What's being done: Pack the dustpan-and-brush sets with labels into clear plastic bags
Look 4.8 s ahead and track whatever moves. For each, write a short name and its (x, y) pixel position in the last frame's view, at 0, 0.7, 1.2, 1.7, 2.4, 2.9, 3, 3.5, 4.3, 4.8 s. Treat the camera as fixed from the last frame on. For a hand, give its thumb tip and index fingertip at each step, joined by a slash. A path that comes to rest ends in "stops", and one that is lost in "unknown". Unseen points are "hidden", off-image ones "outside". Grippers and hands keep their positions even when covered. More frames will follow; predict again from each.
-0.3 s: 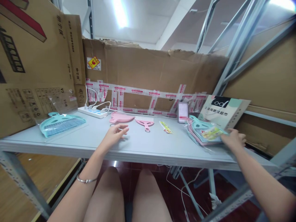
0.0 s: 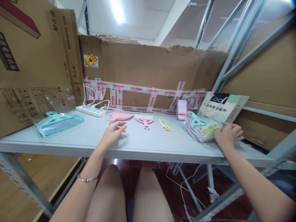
pink dustpan: (121, 117) (121, 117) (123, 115) (120, 115) (139, 126) (137, 132) (136, 132) (133, 130) (127, 118) (125, 116)
pink brush with white bristles: (144, 121) (144, 121) (144, 121) (144, 121) (144, 121) (144, 121) (144, 121) (144, 121) (142, 107) (142, 117)
left hand: (128, 126)/(127, 124) (124, 122)/(123, 122) (116, 112)/(117, 113) (109, 118)/(109, 117) (131, 105)/(137, 97) (130, 122)/(134, 119) (127, 122)/(131, 122) (123, 124)/(125, 125) (119, 116)/(120, 118) (117, 111)/(118, 112)
right hand: (218, 129)/(220, 125) (259, 138)/(251, 132) (233, 123)/(230, 120) (198, 123)/(195, 121) (145, 118)/(145, 110) (146, 125)/(145, 123) (144, 127)/(142, 125) (143, 124)/(142, 125) (149, 124)/(144, 124) (147, 126)/(143, 124)

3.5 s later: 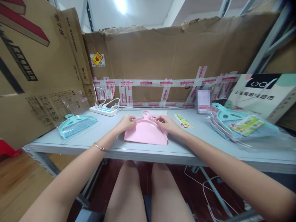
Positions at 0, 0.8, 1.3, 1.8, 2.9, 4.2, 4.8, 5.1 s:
pink dustpan: (146, 130) (137, 127) (137, 120) (143, 116) (147, 119) (148, 120) (141, 115) (144, 112)
pink brush with white bristles: (160, 114) (155, 104) (156, 116) (172, 97) (144, 114) (143, 118) (137, 113) (138, 110)
yellow-green label card: (183, 121) (183, 121) (183, 121) (183, 121) (183, 121) (182, 122) (151, 107) (143, 114)
left hand: (135, 123)/(137, 123) (130, 115)/(131, 117) (127, 110)/(129, 111) (132, 108)/(136, 104) (143, 112)/(143, 110) (140, 111)/(138, 113) (137, 108)/(134, 110) (136, 105)/(134, 108)
right hand: (157, 122)/(155, 123) (163, 121)/(158, 122) (161, 124)/(156, 122) (178, 98)/(179, 100) (151, 107)/(155, 103) (178, 123)/(184, 117) (149, 109)/(146, 104) (141, 120)/(137, 113)

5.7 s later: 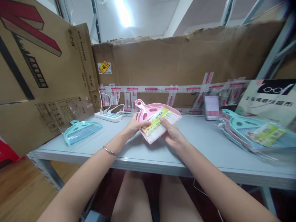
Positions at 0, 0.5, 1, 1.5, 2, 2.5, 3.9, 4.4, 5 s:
pink dustpan: (156, 120) (157, 120) (156, 121) (169, 138) (167, 138) (169, 134) (163, 137) (162, 138) (163, 140)
pink brush with white bristles: (156, 120) (156, 120) (155, 121) (168, 138) (166, 138) (168, 134) (163, 136) (161, 138) (162, 139)
yellow-green label card: (156, 121) (158, 120) (158, 122) (172, 141) (170, 139) (171, 135) (162, 136) (160, 138) (163, 139)
clear plastic bag: (80, 109) (78, 108) (74, 100) (128, 95) (143, 90) (157, 98) (164, 130) (163, 136) (165, 138)
left hand: (152, 122)/(145, 114) (98, 102)/(93, 99) (83, 98)/(79, 95) (119, 107)/(114, 97) (131, 107)/(126, 95) (142, 114)/(139, 102) (154, 139)/(155, 137) (153, 137)/(136, 125) (152, 158)/(140, 125)
right hand: (159, 117)/(159, 114) (159, 119)/(160, 115) (159, 120)/(160, 116) (173, 135)/(172, 131) (170, 135)/(169, 130) (171, 131)/(171, 127) (180, 132)/(176, 128) (171, 136)/(173, 133) (182, 148)/(175, 134)

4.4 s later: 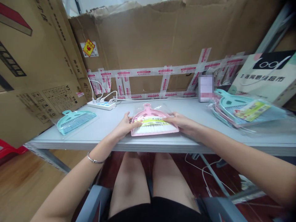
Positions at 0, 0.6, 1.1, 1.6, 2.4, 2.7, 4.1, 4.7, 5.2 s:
pink dustpan: (153, 122) (152, 123) (154, 119) (153, 120) (150, 124) (151, 123) (151, 112) (149, 111) (149, 107)
pink brush with white bristles: (152, 121) (152, 122) (154, 118) (152, 119) (150, 123) (151, 123) (151, 112) (149, 110) (149, 107)
yellow-green label card: (152, 121) (153, 122) (154, 118) (153, 120) (150, 125) (151, 124) (153, 113) (150, 112) (150, 108)
clear plastic bag: (152, 119) (153, 121) (154, 120) (153, 120) (150, 124) (151, 124) (151, 112) (149, 111) (149, 109)
left hand: (143, 121)/(128, 112) (141, 140)/(131, 111) (140, 130)/(133, 115) (141, 148)/(143, 134) (133, 132)/(131, 126) (134, 129)/(133, 124) (141, 106)/(141, 112) (139, 106)/(141, 110) (139, 104)/(141, 106)
right hand: (162, 119)/(164, 116) (170, 128)/(165, 117) (168, 122)/(170, 120) (173, 153)/(168, 130) (171, 127)/(174, 122) (171, 127)/(170, 122) (166, 113)/(164, 114) (163, 112)/(162, 114) (164, 109)/(162, 116)

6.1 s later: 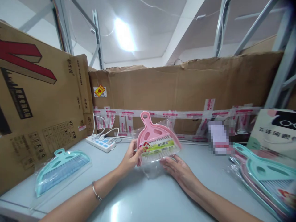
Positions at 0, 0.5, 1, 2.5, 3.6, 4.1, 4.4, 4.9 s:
pink dustpan: (156, 142) (156, 147) (158, 151) (151, 175) (155, 159) (147, 156) (151, 160) (146, 171)
pink brush with white bristles: (156, 142) (155, 147) (158, 151) (152, 174) (155, 157) (148, 155) (151, 158) (147, 167)
yellow-green label card: (158, 147) (158, 161) (169, 169) (182, 186) (179, 183) (188, 166) (182, 172) (182, 172)
clear plastic bag: (157, 148) (157, 154) (156, 154) (136, 154) (71, 131) stops
left hand: (144, 146)/(142, 144) (141, 145)/(142, 147) (146, 151)/(142, 152) (140, 137)/(138, 142) (146, 148)/(145, 147) (142, 148)/(138, 141) (144, 150)/(142, 141) (138, 150)/(144, 146)
right hand: (166, 157)/(166, 157) (163, 166)/(164, 161) (171, 160)/(167, 157) (166, 167)/(161, 159) (170, 158)/(169, 158) (186, 148)/(200, 147) (167, 149)/(167, 148) (142, 156)/(147, 157)

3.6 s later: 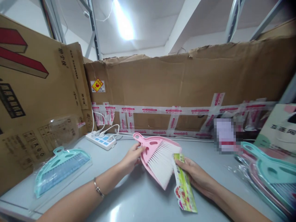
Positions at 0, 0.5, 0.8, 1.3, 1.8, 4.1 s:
teal dustpan and brush set: (277, 173) (277, 173) (277, 173) (277, 173) (277, 173) (235, 141)
pink dustpan: (158, 158) (149, 155) (154, 159) (149, 175) (129, 156) (136, 150)
pink brush with white bristles: (158, 157) (150, 155) (154, 160) (151, 173) (168, 156) (171, 152)
yellow-green label card: (184, 184) (191, 164) (202, 159) stops
yellow-green label card: outside outside outside hidden hidden (244, 148)
clear plastic bag: (279, 175) (279, 175) (279, 175) (279, 175) (279, 175) (242, 153)
left hand: (148, 147)/(147, 146) (144, 147)/(140, 139) (147, 150)/(143, 139) (141, 154)/(147, 147) (121, 153)/(118, 146) (182, 190)/(183, 179)
right hand: (174, 158)/(173, 157) (191, 146)/(205, 145) (171, 148)/(171, 147) (145, 159)/(150, 159) (164, 150)/(166, 151) (253, 131)/(248, 133)

